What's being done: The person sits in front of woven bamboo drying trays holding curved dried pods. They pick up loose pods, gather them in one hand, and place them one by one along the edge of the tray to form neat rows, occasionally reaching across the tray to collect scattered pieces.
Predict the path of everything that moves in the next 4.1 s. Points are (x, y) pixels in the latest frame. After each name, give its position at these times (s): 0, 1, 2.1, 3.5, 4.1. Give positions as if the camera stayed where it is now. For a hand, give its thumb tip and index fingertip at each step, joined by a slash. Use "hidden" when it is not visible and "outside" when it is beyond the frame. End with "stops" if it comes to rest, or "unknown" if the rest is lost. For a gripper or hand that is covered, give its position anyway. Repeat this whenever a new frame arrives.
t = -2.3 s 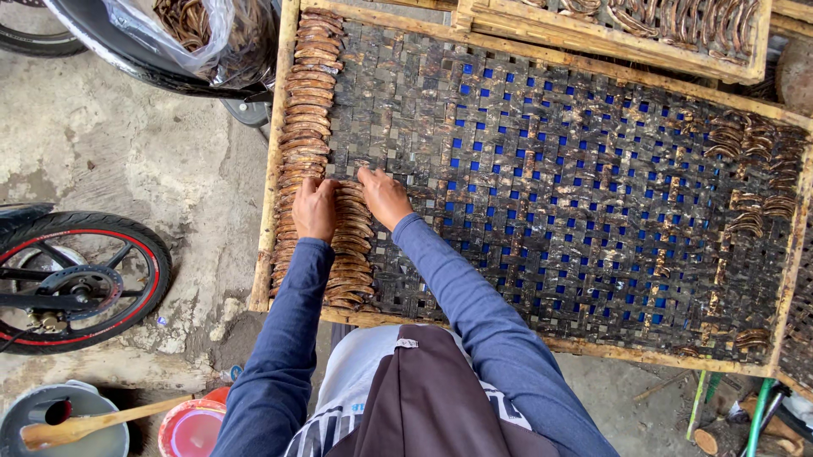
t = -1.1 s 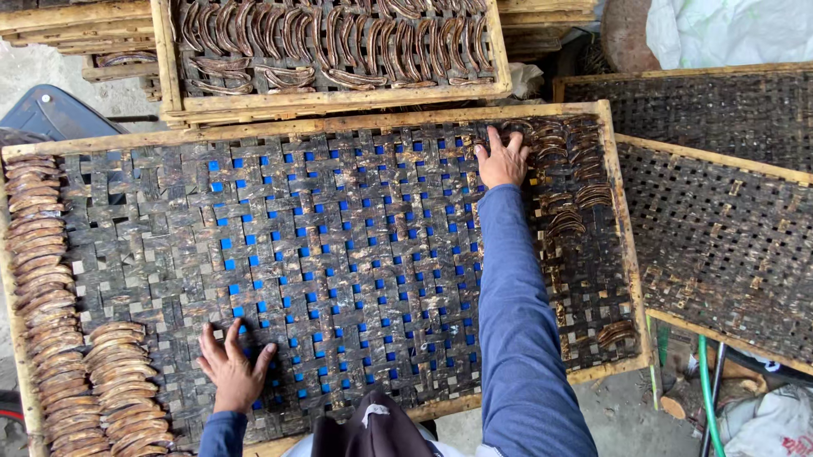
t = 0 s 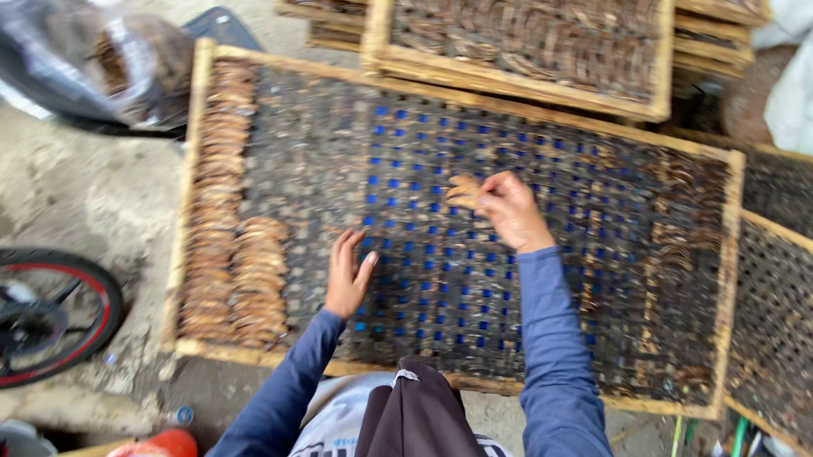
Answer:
small bunch of curved brown dried pods: (465, 193) (269, 201) (270, 197) (272, 196) (273, 210)
left hand: (372, 257)/(360, 234) (283, 201)/(280, 190) (283, 197)/(278, 182) (273, 198)/(270, 197) (384, 296)/(370, 246)
right hand: (483, 198)/(488, 188) (306, 206)/(306, 195) (319, 194)/(312, 190) (317, 203)/(313, 201) (557, 224)/(568, 218)

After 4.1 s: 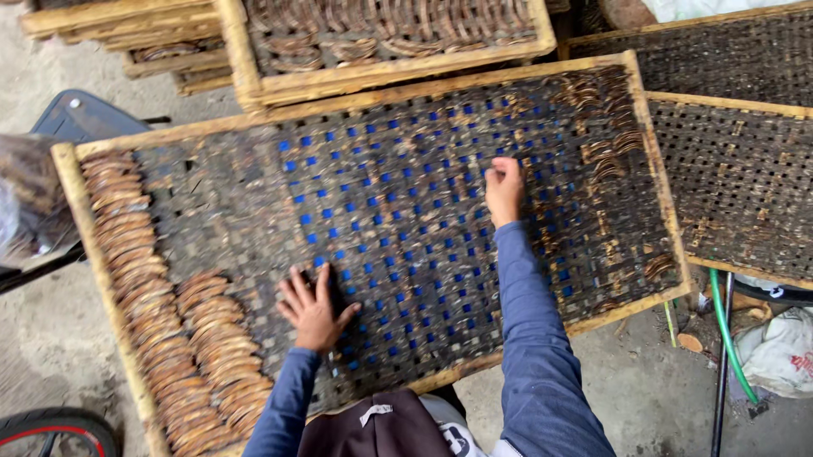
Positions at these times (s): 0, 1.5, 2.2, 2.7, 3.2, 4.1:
handful of curved brown dried pods: (497, 173) (439, 220) (407, 240) (406, 240) stops
left hand: (360, 306)/(325, 266) (432, 221)/(436, 211) (405, 233)/(405, 229) (406, 232)/(405, 230) (407, 232)/(406, 230) (411, 228)/(410, 225)
right hand: (489, 168)/(496, 159) (447, 220)/(441, 214) (548, 103)/(552, 79) (539, 105)/(551, 89) (534, 104)/(550, 99) (561, 122)/(560, 116)

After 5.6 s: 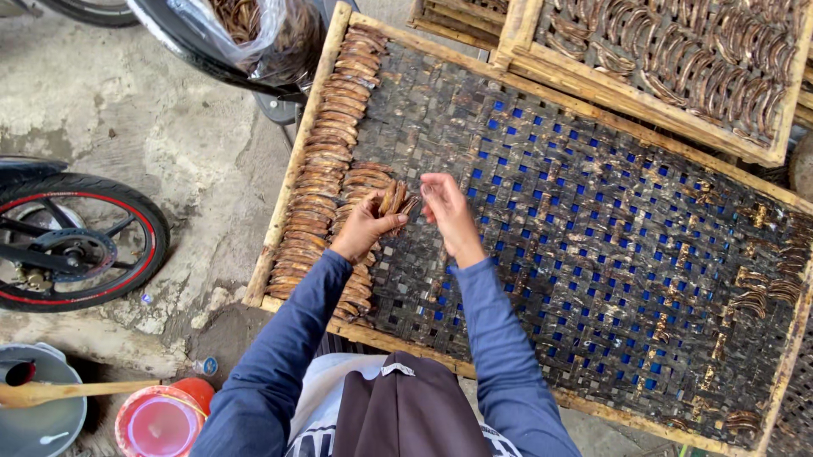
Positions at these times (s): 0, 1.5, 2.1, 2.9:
handful of curved brown dried pods: (395, 199) (377, 146) (374, 152) (360, 152)
single curved brown dried pod: hidden (404, 163) (387, 162) (390, 166)
left hand: (402, 216)/(401, 199) (387, 158)/(384, 145) (373, 164)/(366, 152) (373, 159)/(361, 150)
right hand: (425, 192)/(423, 185) (401, 173)/(405, 158) (398, 163)/(401, 159) (414, 157)/(415, 151)

